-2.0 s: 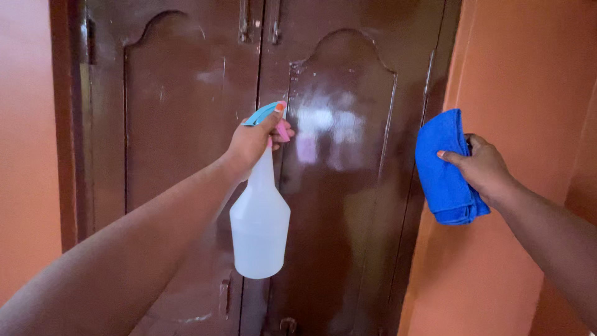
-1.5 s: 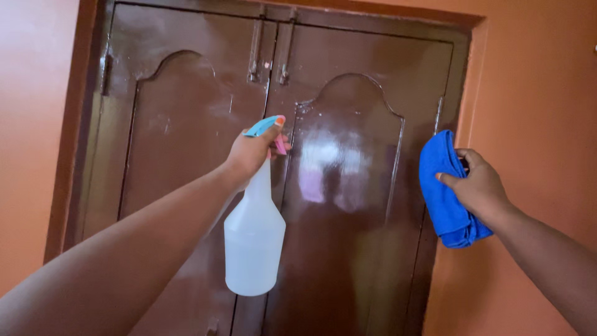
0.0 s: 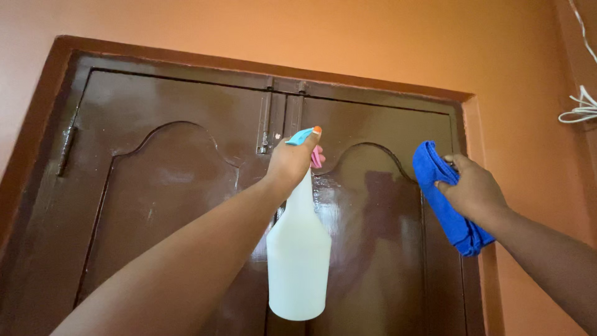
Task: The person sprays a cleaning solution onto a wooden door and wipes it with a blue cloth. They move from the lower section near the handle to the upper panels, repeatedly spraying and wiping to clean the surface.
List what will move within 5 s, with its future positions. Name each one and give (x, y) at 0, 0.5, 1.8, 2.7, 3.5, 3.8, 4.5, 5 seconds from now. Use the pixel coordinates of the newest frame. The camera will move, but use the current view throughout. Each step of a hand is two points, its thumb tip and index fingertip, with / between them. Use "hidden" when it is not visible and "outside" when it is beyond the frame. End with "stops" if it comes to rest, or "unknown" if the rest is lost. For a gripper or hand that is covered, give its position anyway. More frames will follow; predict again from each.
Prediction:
white spray bottle with blue and pink trigger: (299, 239) (308, 232) (279, 255) (236, 260) (230, 250) (239, 243) (237, 236) (240, 238)
blue cloth: (448, 199) (467, 189) (474, 190) (364, 154) (449, 161) (453, 169) (461, 135) (440, 125)
left hand: (317, 130)/(319, 149) (329, 131)/(325, 154) (303, 182)/(308, 170) (256, 210)/(266, 196) (250, 194)/(260, 177) (260, 183)/(268, 168) stops
right hand: (437, 184)/(448, 159) (456, 174)/(464, 149) (469, 172)/(471, 155) (338, 153)/(338, 130) (438, 148)/(438, 124) (434, 155)/(443, 132) (442, 116)/(452, 96) (419, 108)/(429, 89)

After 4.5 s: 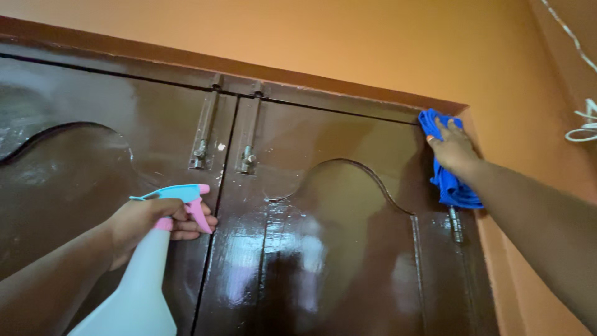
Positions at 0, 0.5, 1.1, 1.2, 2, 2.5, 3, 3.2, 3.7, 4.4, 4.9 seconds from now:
white spray bottle with blue and pink trigger: (138, 295) (142, 297) (149, 301) (148, 300) (145, 302) (144, 308) (145, 309) (139, 310) (146, 319) outside outside
blue cloth: (451, 159) (427, 146) (360, 139) (352, 137) (304, 133) (303, 166) (306, 187) (293, 205) (269, 228) (266, 251) (262, 228)
left hand: (189, 205)/(206, 193) (186, 208)/(206, 192) (185, 213)/(207, 193) (186, 210)/(209, 192) (185, 209)/(210, 196) (183, 214)/(207, 194) (186, 207)/(207, 193) (188, 208)/(209, 193) (184, 217)/(207, 195) (175, 240)/(199, 214) (175, 240)/(199, 216)
right hand: (429, 136)/(439, 115) (402, 125)/(412, 104) (332, 121)/(339, 97) (322, 119)/(330, 94) (270, 126)/(271, 104) (265, 166)/(261, 142) (268, 191)/(264, 170) (256, 209)/(254, 180) (230, 242)/(217, 209) (235, 266)/(210, 234) (233, 219)/(214, 188)

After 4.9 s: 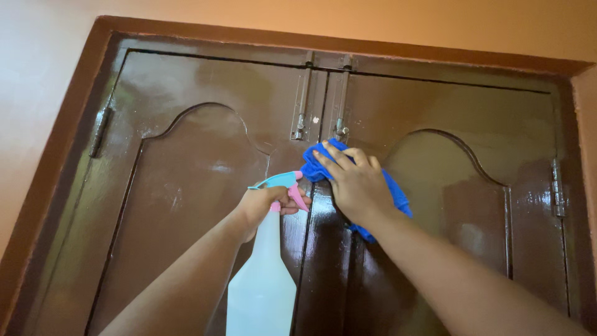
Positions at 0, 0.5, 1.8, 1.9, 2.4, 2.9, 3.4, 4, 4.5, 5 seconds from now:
white spray bottle with blue and pink trigger: (264, 268) (263, 270) (262, 269) (262, 268) (261, 269) (260, 267) (258, 265) (257, 265) (256, 264) (247, 262)
blue cloth: (357, 189) (364, 215) (380, 195) (385, 190) (438, 158) (467, 167) (529, 180) (529, 163) (507, 147) (516, 123)
left hand: (286, 195)/(300, 177) (286, 195)/(299, 177) (286, 193)/(299, 177) (285, 196)/(300, 177) (285, 196)/(299, 177) (285, 198)/(298, 178) (283, 199)/(297, 181) (284, 196)/(295, 180) (280, 197)/(292, 181) (270, 198)/(281, 179)
right hand: (331, 180)/(316, 154) (342, 214)/(319, 191) (361, 184)/(349, 156) (367, 179)/(352, 153) (418, 143)/(411, 118) (446, 155)/(443, 123) (514, 161)/(513, 131) (517, 145)/(509, 119) (493, 132)/(490, 102) (500, 108)/(481, 87)

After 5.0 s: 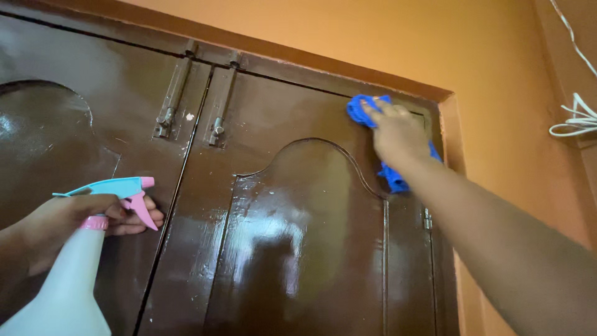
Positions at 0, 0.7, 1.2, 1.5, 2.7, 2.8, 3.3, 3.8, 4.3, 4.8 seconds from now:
white spray bottle with blue and pink trigger: (63, 301) (61, 300) (67, 311) outside outside stops
blue cloth: (394, 142) (435, 154) (442, 196) (445, 212) (322, 195) (311, 196) (332, 193) (308, 205) (268, 235) (301, 192)
left hand: (115, 212)/(145, 188) (120, 205)/(144, 196) (126, 212)/(154, 191) (123, 243)/(153, 217) (115, 260)/(154, 234) (116, 261)/(153, 238) (117, 259)/(153, 234) (114, 261)/(152, 231) (119, 255)/(152, 231) (119, 253)/(153, 233)
right hand: (381, 126)/(365, 105) (423, 138)/(421, 114) (431, 179)/(424, 153) (433, 194)/(424, 168) (309, 174)/(308, 149) (300, 177)/(294, 151) (325, 173)/(313, 148) (296, 188)/(287, 159) (256, 217)/(245, 185) (293, 176)/(271, 147)

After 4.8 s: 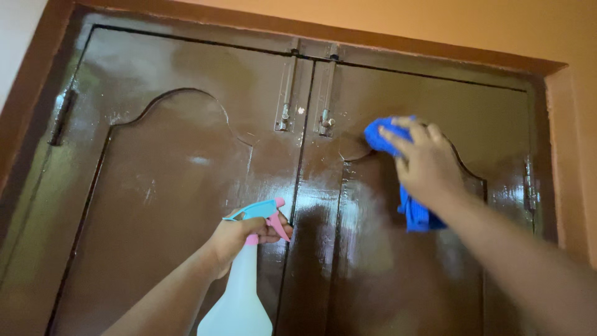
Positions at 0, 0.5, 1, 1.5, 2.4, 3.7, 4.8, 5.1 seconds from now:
white spray bottle with blue and pink trigger: (240, 303) (240, 295) (243, 273) (240, 289) (241, 302) outside stops
blue cloth: (409, 173) (370, 160) (385, 106) (372, 123) (350, 201) (358, 274) (367, 265) (379, 213)
left hand: (266, 222)/(281, 207) (266, 226)/(281, 209) (267, 224)/(282, 214) (264, 229)/(284, 209) (271, 223)/(283, 213) (265, 261)/(279, 240) stops
right hand: (399, 158)/(380, 133) (355, 145)/(338, 128) (376, 86)/(361, 69) (358, 109)/(342, 91) (333, 190)/(313, 167) (344, 278)/(309, 258) (352, 267)/(321, 246) (368, 202)/(348, 175)

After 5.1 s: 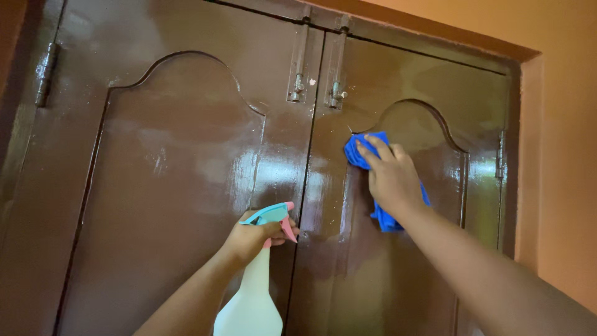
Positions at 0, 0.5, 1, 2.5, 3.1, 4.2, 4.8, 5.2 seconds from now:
white spray bottle with blue and pink trigger: (252, 302) (253, 301) (254, 300) (254, 284) (254, 283) (253, 296) (252, 301) (251, 302)
blue cloth: (385, 180) (388, 250) (392, 193) (433, 144) (454, 178) (410, 201) (444, 207) (386, 235)
left hand: (280, 226)/(291, 208) (280, 225)/(291, 206) (279, 228)/(290, 208) (272, 235)/(288, 229) (273, 232)/(287, 227) (273, 233)/(289, 228) (279, 228)/(288, 210) (278, 231)/(288, 211)
right hand: (375, 170)/(358, 146) (371, 253)/(347, 235) (375, 192)/(354, 172) (424, 130)/(410, 107) (446, 164)/(443, 138) (398, 194)/(380, 169) (435, 194)/(437, 165) (373, 227)/(362, 197)

